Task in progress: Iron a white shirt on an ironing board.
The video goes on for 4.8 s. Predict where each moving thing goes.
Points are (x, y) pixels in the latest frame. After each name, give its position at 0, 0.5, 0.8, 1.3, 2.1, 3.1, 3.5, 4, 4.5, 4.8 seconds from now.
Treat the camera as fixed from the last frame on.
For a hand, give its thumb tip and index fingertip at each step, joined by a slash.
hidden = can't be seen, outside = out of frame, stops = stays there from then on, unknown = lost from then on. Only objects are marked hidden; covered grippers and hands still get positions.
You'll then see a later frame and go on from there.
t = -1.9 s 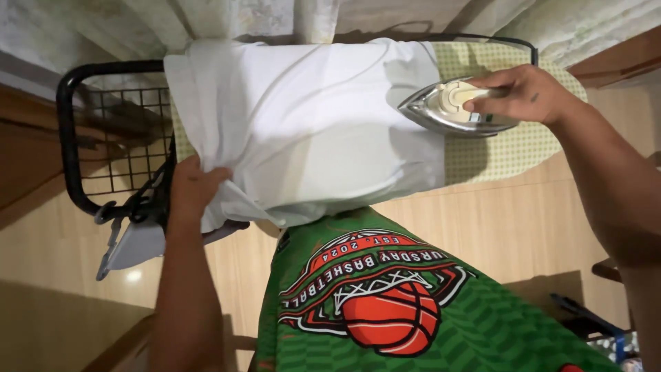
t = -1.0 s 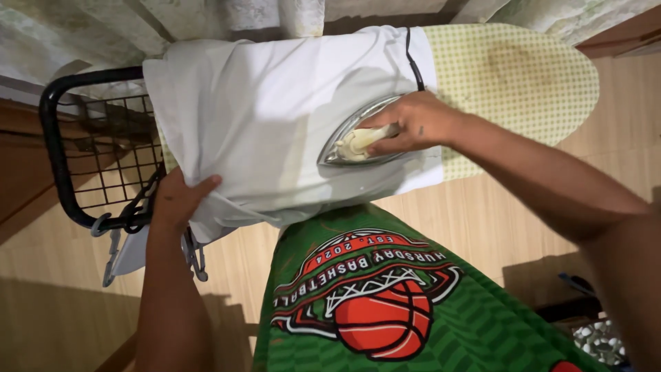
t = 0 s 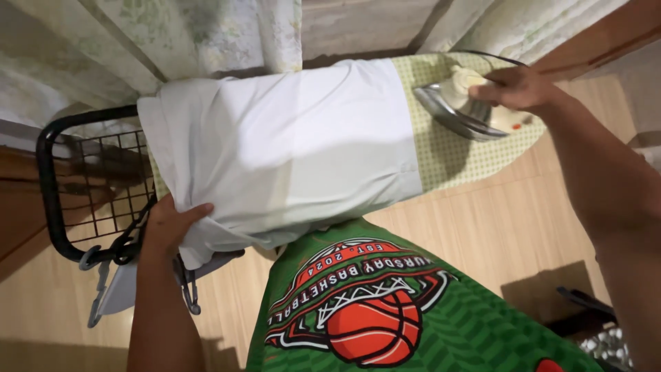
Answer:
cream and steel clothes iron: (467, 103) (551, 58) (542, 87) (537, 86) (537, 86) (537, 86) (537, 86) (537, 86) (507, 70) (436, 131)
white shirt: (284, 153) (283, 154) (285, 156) (285, 157) (300, 157) (312, 146) (311, 160) (300, 156) stops
left hand: (209, 208)/(198, 191) (200, 204)/(192, 192) (201, 202)/(192, 192) (202, 188)/(188, 183) (186, 110)/(180, 105) (240, 198)/(230, 189) (238, 219)/(233, 210) (187, 220)/(177, 219) (231, 183)/(222, 174) (232, 184)/(225, 177)
right hand: (471, 91)/(483, 89) (552, 89)/(557, 74) (535, 122)/(543, 106) (417, 140)/(425, 142) (411, 56)/(416, 55) (441, 181)/(441, 191) (448, 195)/(444, 202) (501, 183)/(503, 172) (524, 92)/(528, 84) (449, 125)/(444, 110)

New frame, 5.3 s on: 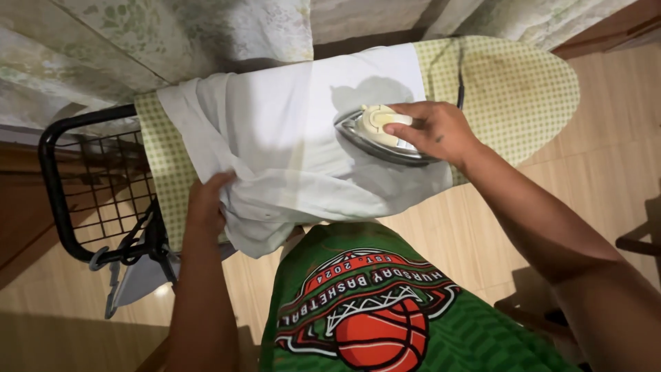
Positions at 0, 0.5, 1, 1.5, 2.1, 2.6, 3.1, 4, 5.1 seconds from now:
cream and steel clothes iron: (384, 134) (422, 136) (469, 151) (393, 148) (408, 137) (387, 149) (308, 171) (279, 175) (254, 185)
left hand: (234, 177)/(230, 168) (238, 173)/(228, 161) (238, 174)/(229, 165) (236, 175)/(228, 166) (239, 173)/(231, 161) (238, 174)/(232, 163) (219, 195)/(211, 191) (196, 190)/(193, 191) (216, 220)/(211, 219)
right hand: (393, 132)/(393, 110) (431, 129)/(434, 113) (485, 140)/(483, 126) (411, 144)/(408, 124) (424, 134)/(421, 114) (405, 144)/(400, 124) (320, 175)/(315, 150) (287, 182)/(285, 156) (259, 197)/(256, 171)

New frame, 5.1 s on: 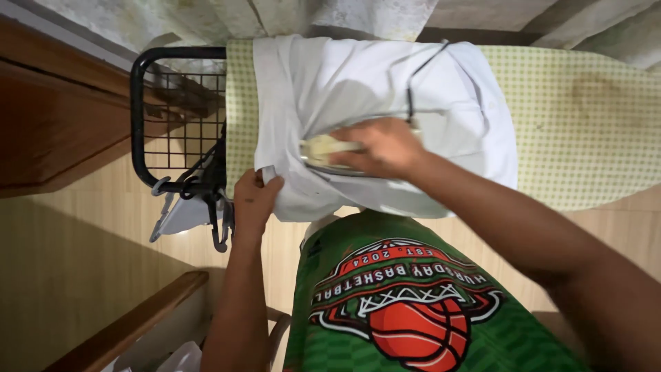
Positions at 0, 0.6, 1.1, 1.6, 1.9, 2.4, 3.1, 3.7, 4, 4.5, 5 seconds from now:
cream and steel clothes iron: (349, 150) (352, 144) (366, 144) (509, 135) (604, 131) (562, 138) (517, 139) (541, 137) (593, 140) outside (658, 119)
left hand: (280, 180)/(273, 178) (283, 177)/(277, 174) (286, 177)/(279, 173) (280, 136)/(260, 130) (307, 144)/(303, 136) (296, 137)/(288, 128) (289, 142)/(283, 131) (291, 143)/(285, 130) (291, 144)/(286, 132) (290, 137)/(275, 143) (278, 125)/(277, 132)
right hand: (338, 165)/(337, 140) (347, 149)/(349, 125) (364, 149)/(370, 123) (527, 134)/(525, 113) (622, 128)/(625, 111) (570, 138)/(571, 120) (523, 142)/(526, 119) (549, 141)/(545, 123) (610, 147)/(628, 125) (657, 146)/outside (623, 173)/(630, 163)

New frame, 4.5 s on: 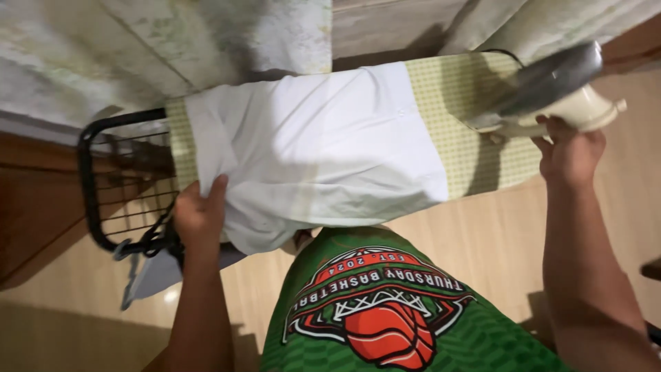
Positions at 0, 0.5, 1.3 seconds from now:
left hand: (224, 179)/(214, 186) (210, 170)/(212, 176) (203, 188)/(210, 196)
right hand: (554, 124)/(563, 100) (541, 152)/(545, 142) (248, 172)/(247, 176)

